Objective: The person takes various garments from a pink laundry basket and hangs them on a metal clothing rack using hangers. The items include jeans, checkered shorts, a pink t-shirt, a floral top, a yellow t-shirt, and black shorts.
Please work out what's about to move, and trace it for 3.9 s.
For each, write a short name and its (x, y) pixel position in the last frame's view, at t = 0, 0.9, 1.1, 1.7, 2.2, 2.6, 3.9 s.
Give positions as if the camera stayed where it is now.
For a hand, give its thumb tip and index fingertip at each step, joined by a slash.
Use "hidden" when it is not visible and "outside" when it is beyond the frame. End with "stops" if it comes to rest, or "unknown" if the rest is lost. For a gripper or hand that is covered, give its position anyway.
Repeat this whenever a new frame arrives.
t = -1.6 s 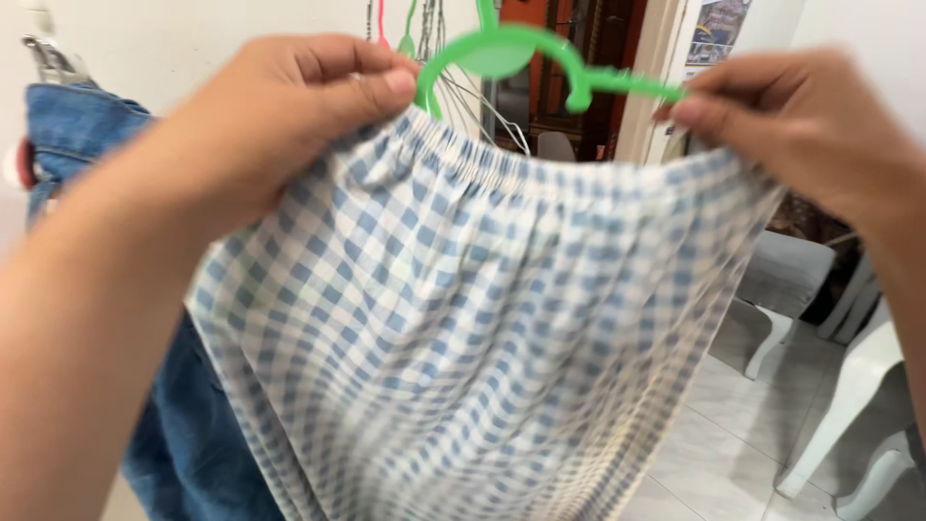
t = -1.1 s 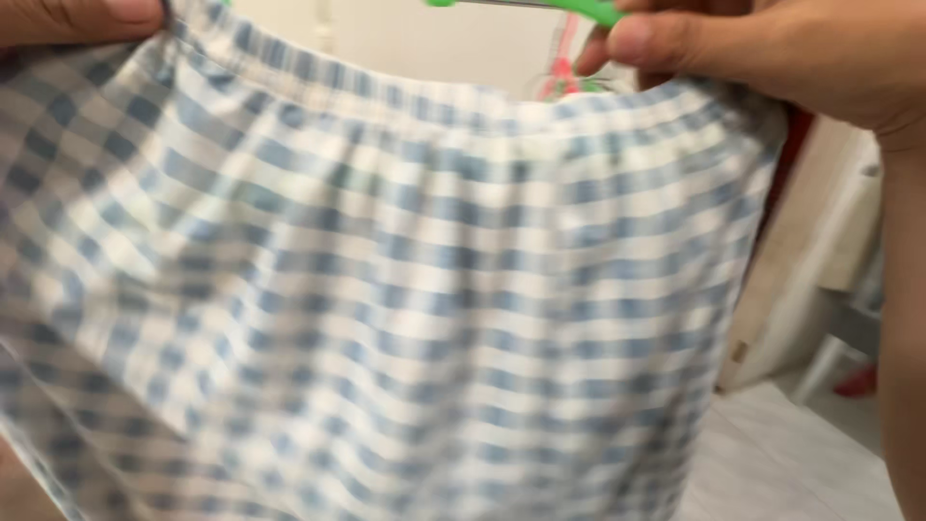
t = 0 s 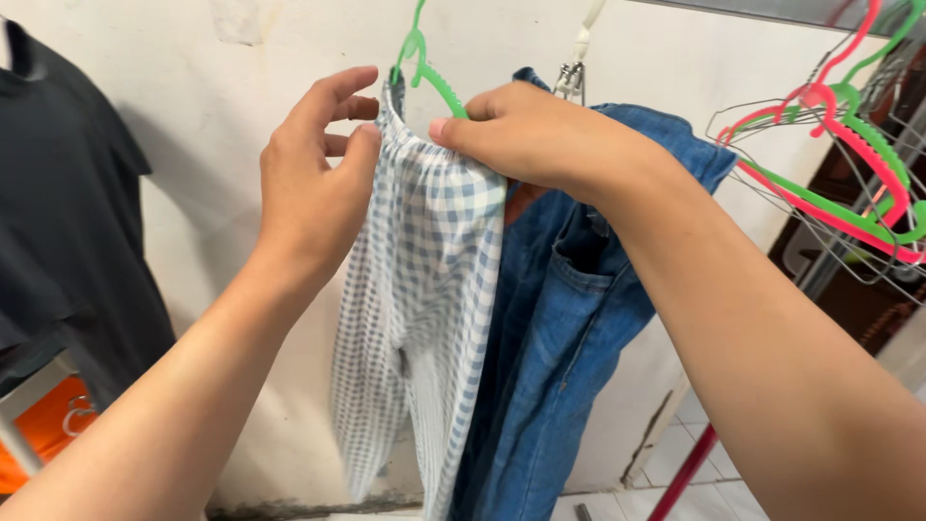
blue and white checkered pants: (412, 304) (394, 282) (386, 276) (389, 277) (393, 358) stops
green plastic hanger: (427, 75) (400, 82) (401, 83) (402, 87) (375, 147) hidden hidden
left hand: (365, 142)/(365, 88) (400, 108)/(402, 124) (395, 101)/(396, 108) (401, 81)/(398, 104) (393, 409)/(380, 393) outside outside
right hand: (437, 136)/(460, 157) (394, 103)/(407, 136) (407, 116)/(421, 147) (408, 120)/(422, 146) (521, 458)/(507, 463) outside outside

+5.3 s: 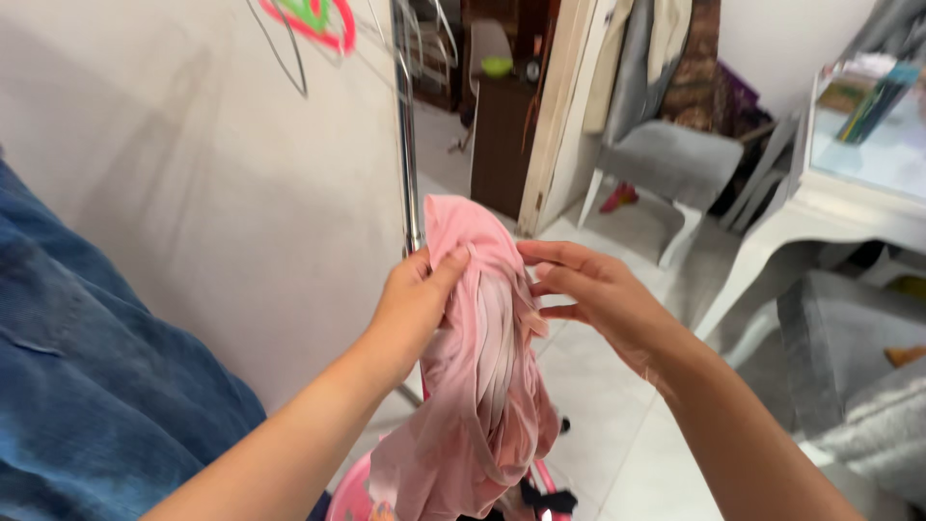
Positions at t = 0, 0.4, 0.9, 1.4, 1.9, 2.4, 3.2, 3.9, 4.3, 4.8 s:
pink t-shirt: (475, 369) (472, 307) (499, 280) (468, 286) (474, 308) (418, 308) (492, 291) (448, 295) (480, 311) (391, 340)
left hand: (462, 249)/(472, 266) (432, 153)/(455, 198) (390, 187)/(386, 230) (443, 257)/(438, 239) (372, 136)/(401, 157) (386, 139)/(380, 131) (379, 105)/(410, 121) (315, 172)/(285, 159) (433, 247)/(432, 257) (368, 188)/(405, 217)
right hand: (539, 273)/(518, 256) (543, 125)/(529, 144) (555, 24)/(523, 72) (606, 13)/(573, 35) (610, 130)/(639, 96) (515, 179)/(491, 202) (548, 158)/(530, 158) (564, 139)/(539, 131) (547, 114)/(518, 97) (445, 252)/(447, 262)

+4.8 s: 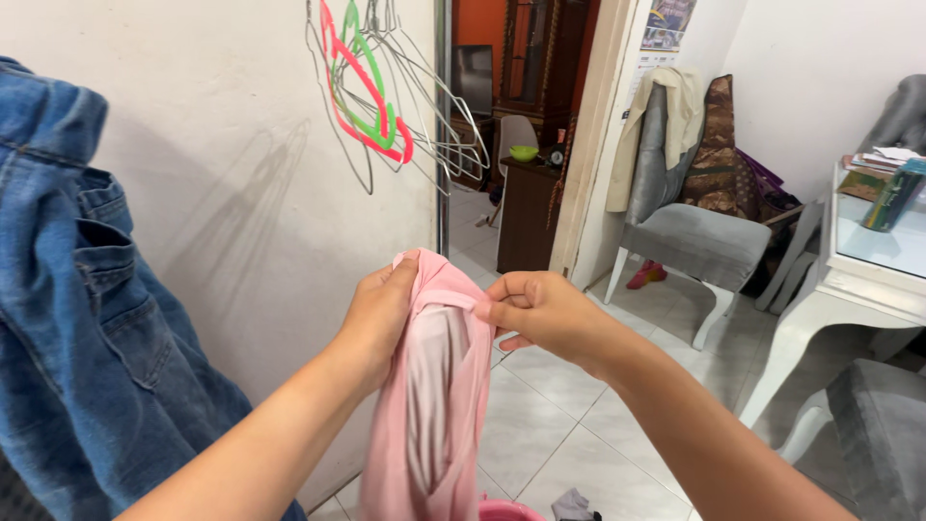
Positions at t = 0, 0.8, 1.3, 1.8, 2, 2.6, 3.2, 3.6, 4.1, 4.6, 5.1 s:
pink t-shirt: (431, 384) (428, 392) (318, 440) (304, 429) (319, 397) (320, 388) (360, 353) (352, 383) (364, 378) (344, 377) (415, 406)
metal wire hanger: hidden hidden (396, 121) (308, 66) (271, 46) (514, 318) (460, 315) (446, 362) (481, 352) (481, 330) (427, 307)
left hand: (413, 252)/(441, 276) (369, 271)/(369, 284) (348, 297)/(346, 322) (322, 277)/(325, 297) (311, 230)/(319, 246) (300, 208)/(303, 225) (392, 244)/(395, 234) (360, 277)/(361, 273) (350, 254)/(354, 249) (354, 238)/(358, 235) (339, 273)/(338, 272)
right hand: (476, 309)/(477, 316) (412, 279)/(420, 291) (384, 115)/(399, 117) (388, 74)/(400, 83) (449, 178)/(439, 159) (547, 276)/(518, 281) (465, 277)/(443, 278) (472, 286)/(401, 334) (448, 439)/(458, 477) (397, 380)/(398, 379) (572, 383)/(557, 375)

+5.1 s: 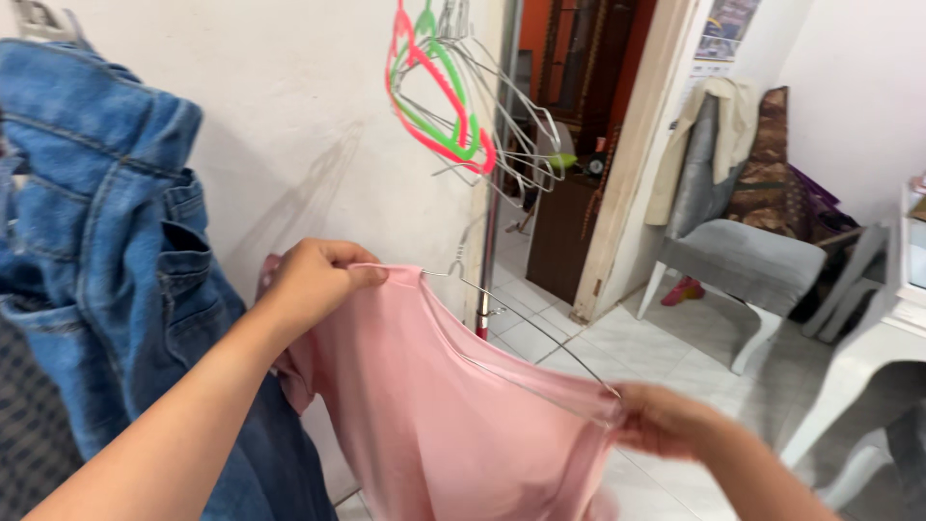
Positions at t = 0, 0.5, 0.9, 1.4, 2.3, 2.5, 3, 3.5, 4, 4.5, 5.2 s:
pink t-shirt: (449, 412) (467, 415) (476, 417) (475, 413) (490, 404) (519, 389) (410, 242) (363, 300) (239, 373) stops
metal wire hanger: (463, 311) (457, 291) (463, 293) (460, 300) (481, 283) (501, 232) outside (237, 80) hidden hidden hidden
pink and orange floral top: hidden hidden hidden hidden hidden hidden hidden hidden outside outside (441, 502)
left hand: (380, 273)/(378, 272) (382, 284)/(378, 282) (388, 290)/(382, 288) (383, 296)/(378, 295) (338, 284)/(346, 287) (293, 268)/(305, 265) (339, 296)/(358, 297) (313, 327)/(283, 308) outside outside outside
right hand: (610, 397)/(592, 388) (628, 372)/(613, 364) (650, 366)/(644, 367) (646, 369)/(646, 371) (640, 322)/(634, 330) (661, 263)/(668, 283) outside/(412, 20) (284, 107)/(307, 103) (531, 412)/(537, 389) outside outside

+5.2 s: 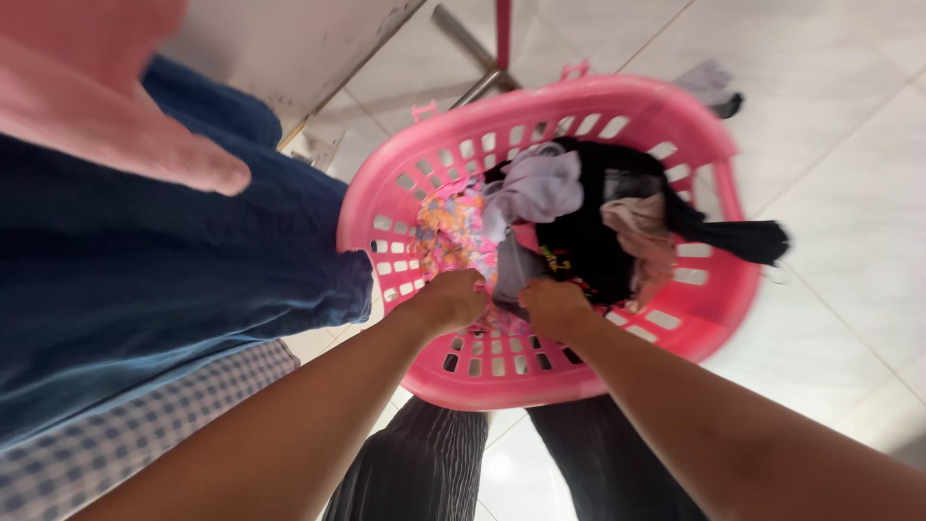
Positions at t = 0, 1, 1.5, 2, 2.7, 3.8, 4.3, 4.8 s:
pink and orange floral top: (456, 239) (467, 297) (514, 453) hidden hidden hidden hidden hidden
left hand: (483, 301)/(483, 285) (482, 384)/(513, 338) (526, 392)/(570, 365) unknown
right hand: (534, 310)/(530, 308) (521, 419)/(477, 436) unknown

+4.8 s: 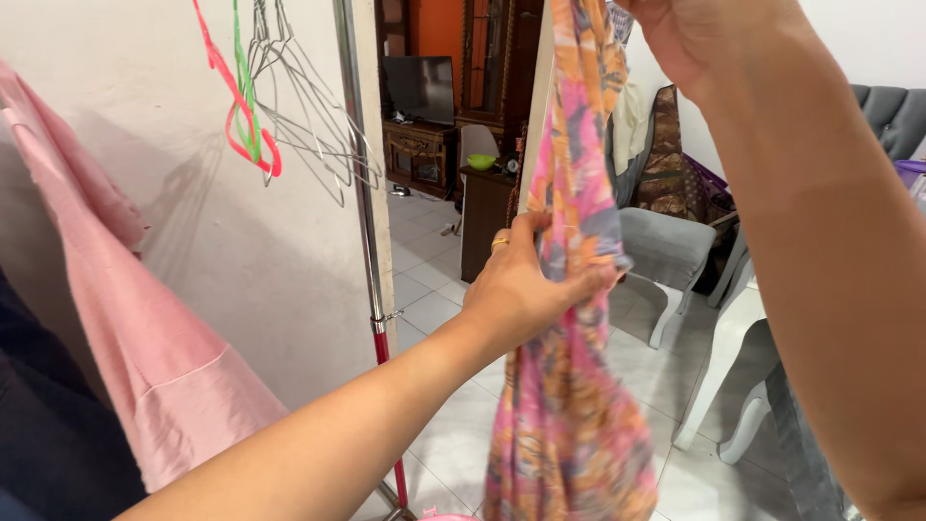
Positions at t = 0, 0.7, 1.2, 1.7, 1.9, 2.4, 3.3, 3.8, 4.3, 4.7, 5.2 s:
pink and orange floral top: (572, 318) (461, 359) (467, 352) (457, 365) (433, 384) (277, 408) (283, 410) (284, 409) (321, 366) (382, 336) (364, 348)
pink plastic hanger: (243, 113) (243, 113) (243, 113) (243, 113) (243, 113) (243, 113) (315, 90) (289, 78) (267, 84) (260, 91) (249, 95)
green plastic hanger: (247, 101) (247, 101) (247, 101) (247, 101) (247, 101) (247, 101) (327, 77) (307, 74) (295, 79) (293, 91) (299, 90)
left hand: (604, 275)/(543, 217) (448, 193)/(453, 195) (442, 252)/(438, 234) (356, 303)/(364, 294) (308, 301)/(299, 299) (231, 274)/(236, 247) (241, 278)/(242, 254) (255, 281)/(263, 259) (292, 205)/(300, 170) (354, 155)/(353, 127) (339, 161)/(331, 133)
right hand: outside (549, 216)/(556, 219) (511, 190)/(503, 188) (562, 205)/(562, 198) (547, 276)/(544, 274) (368, 75)/(362, 71) (392, 80)/(393, 73) (351, 77)/(366, 78) (377, 91)/(357, 59) (376, 145)/(354, 102) (352, 161)/(353, 111)

